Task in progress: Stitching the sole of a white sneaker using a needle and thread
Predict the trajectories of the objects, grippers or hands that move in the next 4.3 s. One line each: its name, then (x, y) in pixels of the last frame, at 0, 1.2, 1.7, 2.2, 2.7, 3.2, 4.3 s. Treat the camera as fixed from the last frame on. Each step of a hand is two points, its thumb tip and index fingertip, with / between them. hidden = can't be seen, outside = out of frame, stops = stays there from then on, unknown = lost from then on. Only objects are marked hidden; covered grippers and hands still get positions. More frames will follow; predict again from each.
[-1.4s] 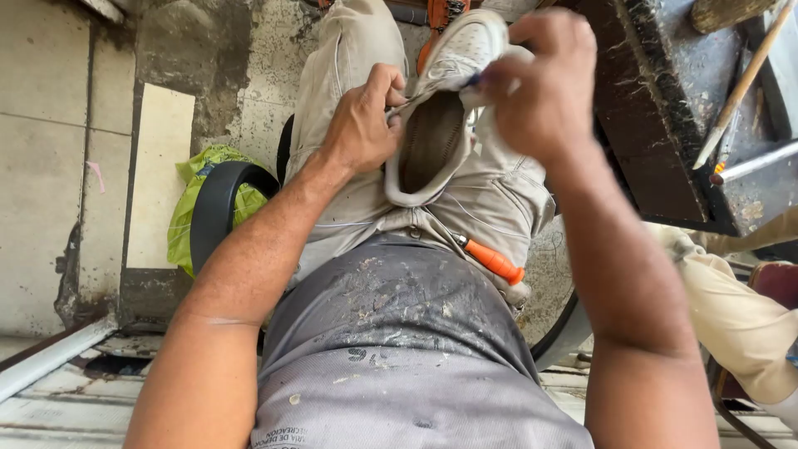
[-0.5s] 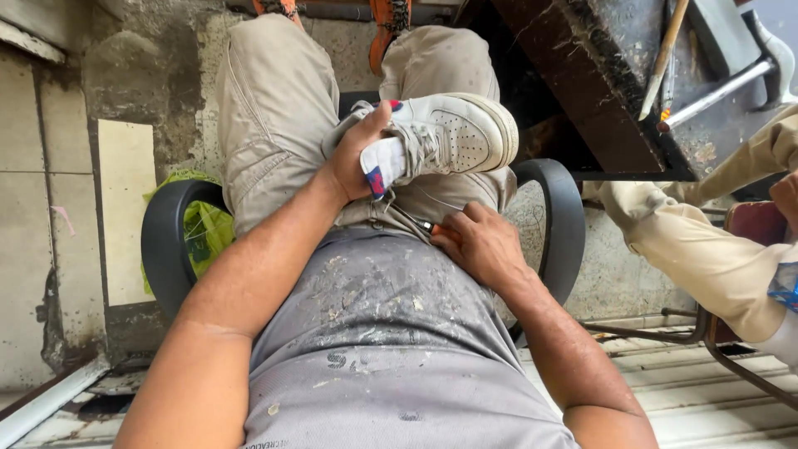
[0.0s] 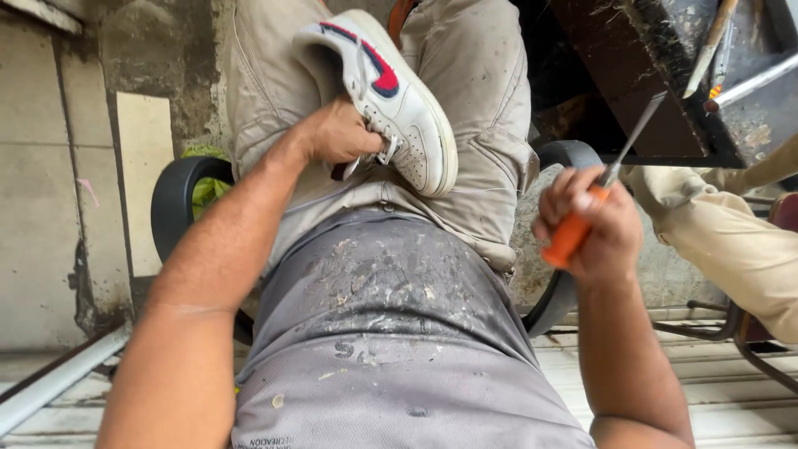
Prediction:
white sneaker with red and navy swoosh: (384, 100) (392, 81) (400, 93) (395, 100) (396, 100) stops
orange-handled stitching awl: (586, 210) (498, 146) (488, 194) (485, 199) (481, 207) (480, 199) (500, 184)
left hand: (389, 142)/(406, 127) (406, 140)/(419, 113) (406, 142)/(417, 114) (401, 138)/(413, 109) (401, 141)/(411, 111) (402, 142)/(411, 110) (412, 146)/(417, 99)
right hand: (576, 204)/(573, 198) (480, 168)/(498, 129) (479, 209)/(478, 178) (481, 214)/(479, 182) (480, 221)/(477, 191) (479, 214)/(476, 183) (499, 196)/(488, 170)

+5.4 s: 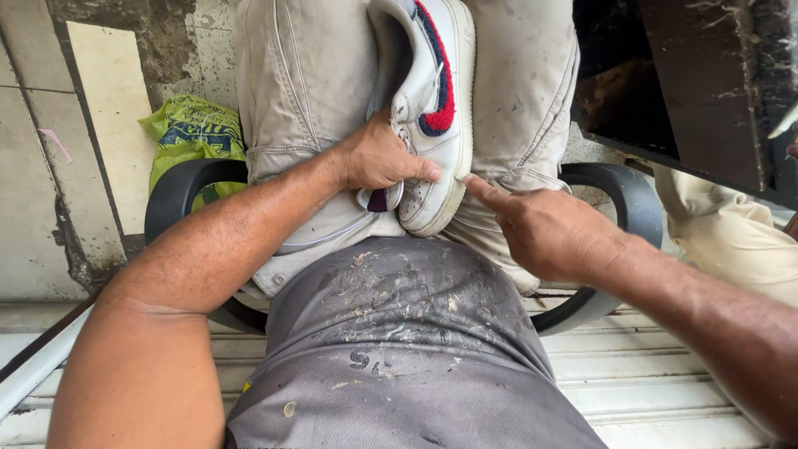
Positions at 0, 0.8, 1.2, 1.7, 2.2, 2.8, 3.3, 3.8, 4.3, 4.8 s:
white sneaker with red and navy swoosh: (430, 112) (424, 107) (423, 106) (425, 107) (423, 109) (420, 109) (412, 104) (408, 96) stops
orange-handled stitching awl: (496, 202) hidden hidden (520, 211) (516, 216) (501, 204) (506, 204) (517, 211) (511, 209) (505, 200)
left hand: (440, 173)/(448, 129) (436, 168)/(440, 130) (439, 166)/(438, 126) (438, 171)/(443, 126) (435, 173)/(436, 128) (432, 170)/(434, 130) (424, 174)/(425, 140) (429, 172)/(430, 143) stops
right hand: (510, 222)/(468, 175) (494, 215)/(451, 168) (499, 215)/(454, 169) (540, 238)/(518, 202) (520, 228)/(507, 204) (518, 230)/(500, 198) (515, 225)/(497, 200) (509, 213)/(494, 194) (511, 217)/(492, 193) (513, 219)/(488, 190)

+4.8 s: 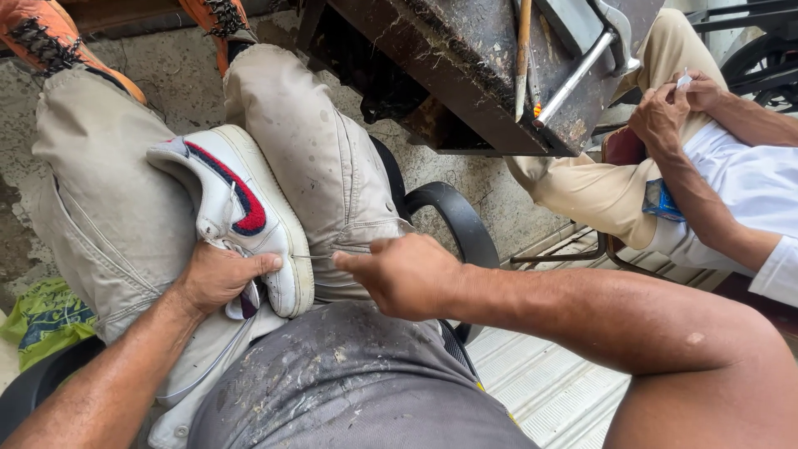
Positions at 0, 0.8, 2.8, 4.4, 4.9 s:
white sneaker with red and navy swoosh: (239, 215) (245, 221) (247, 263) stops
orange-handled stitching awl: (349, 264) (346, 269) (365, 197) stops
white thread: (218, 357) (218, 357) (218, 357) (66, 393) (125, 447)
left hand: (292, 260)/(282, 232) (298, 266)/(276, 253) unknown
right hand: (360, 277)/(333, 262) (354, 287)/(320, 265) (337, 233)/(330, 209) (273, 446)/(263, 411) outside/(218, 440)

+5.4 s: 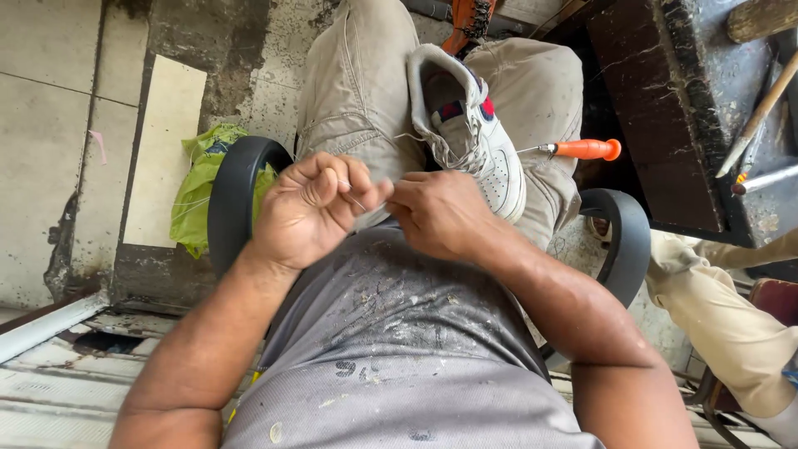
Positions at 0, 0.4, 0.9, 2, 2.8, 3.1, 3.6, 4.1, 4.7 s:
white sneaker with red and navy swoosh: (471, 131) (464, 164) (471, 123) (476, 142) (480, 142) (468, 148) (473, 145) (472, 141) (473, 135)
orange-handled stitching awl: (574, 148) (574, 148) (574, 148) (585, 204) (626, 204) hidden hidden hidden hidden
white thread: (389, 190) (399, 136) hidden hidden hidden (366, 109) (516, 178) (634, 217) (608, 226)
left hand: (335, 171)/(342, 187) (377, 109)/(393, 96) (518, 155)/(458, 155) (503, 170)/(468, 159) (491, 147)/(469, 144) (485, 148)/(474, 142) (488, 152)/(481, 144) (487, 152)/(444, 140) (484, 183)/(487, 158)
right hand: (398, 204)/(406, 213) (429, 114)/(434, 110) (480, 202)/(487, 200) (522, 177)/(524, 178) (528, 181)/(537, 178) (602, 263)/(577, 254) (534, 194)/(536, 180) (745, 282)/(763, 263) (540, 222)/(558, 202)

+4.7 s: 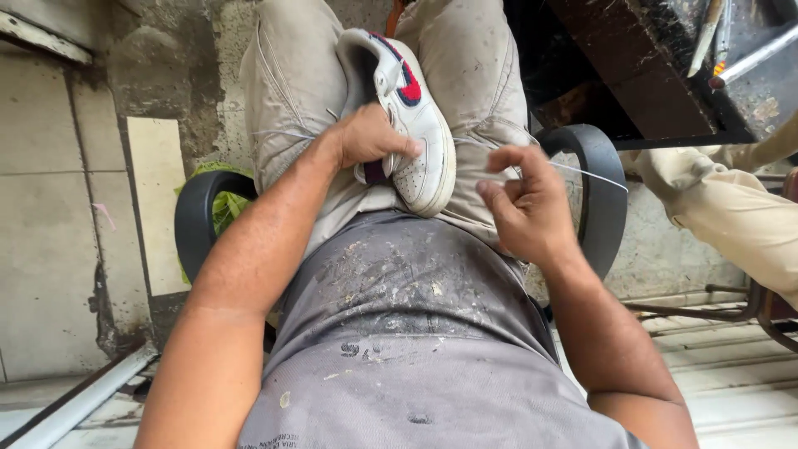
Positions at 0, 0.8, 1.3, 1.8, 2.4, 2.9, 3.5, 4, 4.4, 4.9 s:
white sneaker with red and navy swoosh: (405, 115) (400, 75) (403, 89) (408, 105) (405, 107) (405, 107) (406, 110) (401, 106) stops
orange-handled stitching awl: hidden (724, 184) outside (529, 244) (497, 211) (503, 201) (498, 178) (481, 165) stops
white thread: (567, 168) (592, 122) (585, 154) (478, 152) stops
left hand: (430, 159)/(430, 133) (413, 131)/(416, 104) (409, 139)/(414, 126) (416, 153)/(424, 114) (406, 161)/(421, 136) (408, 161)/(421, 135) (422, 158)/(426, 119) (420, 157)/(422, 123) (418, 161)/(421, 131) (419, 162)/(423, 135)
right hand: (488, 185)/(499, 160) (703, 134)/(716, 120) outside (517, 262)/(522, 220) (494, 223)/(491, 198) (502, 213)/(493, 189) (514, 192)/(495, 173) (496, 187)/(482, 166) stops

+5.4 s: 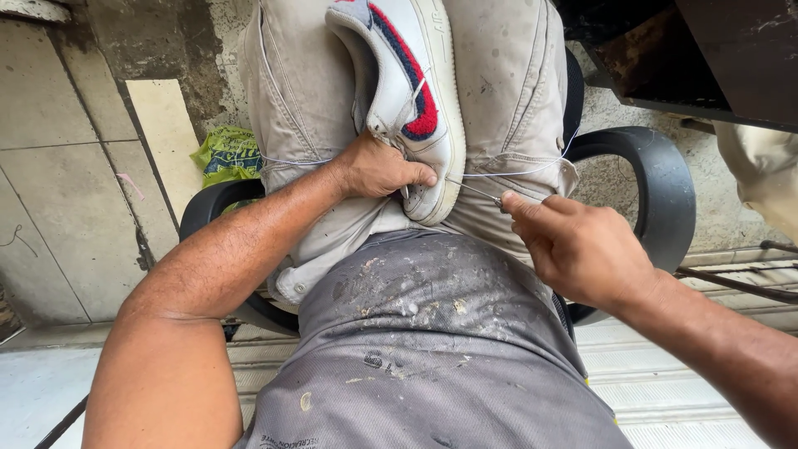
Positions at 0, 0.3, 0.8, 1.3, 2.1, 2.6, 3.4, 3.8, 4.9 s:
orange-handled stitching awl: (509, 206) (514, 218) (513, 220) (503, 210) (499, 209) (495, 210) (502, 209) (510, 206) (546, 208)
left hand: (435, 175)/(439, 138) (434, 171)/(441, 141) (434, 174)/(441, 144) (431, 169)/(439, 141) (432, 171)/(429, 136) (434, 173)/(431, 137) (434, 172)/(430, 131) (430, 172)/(431, 134) (430, 162)/(427, 119)
right hand: (521, 228)/(503, 198) (516, 230)/(500, 205) (508, 230)/(494, 206) (515, 227)/(494, 205) (510, 229)/(491, 202) (507, 224)/(490, 203) (506, 224)/(491, 208) (510, 224)/(482, 201) (457, 183)/(470, 178)

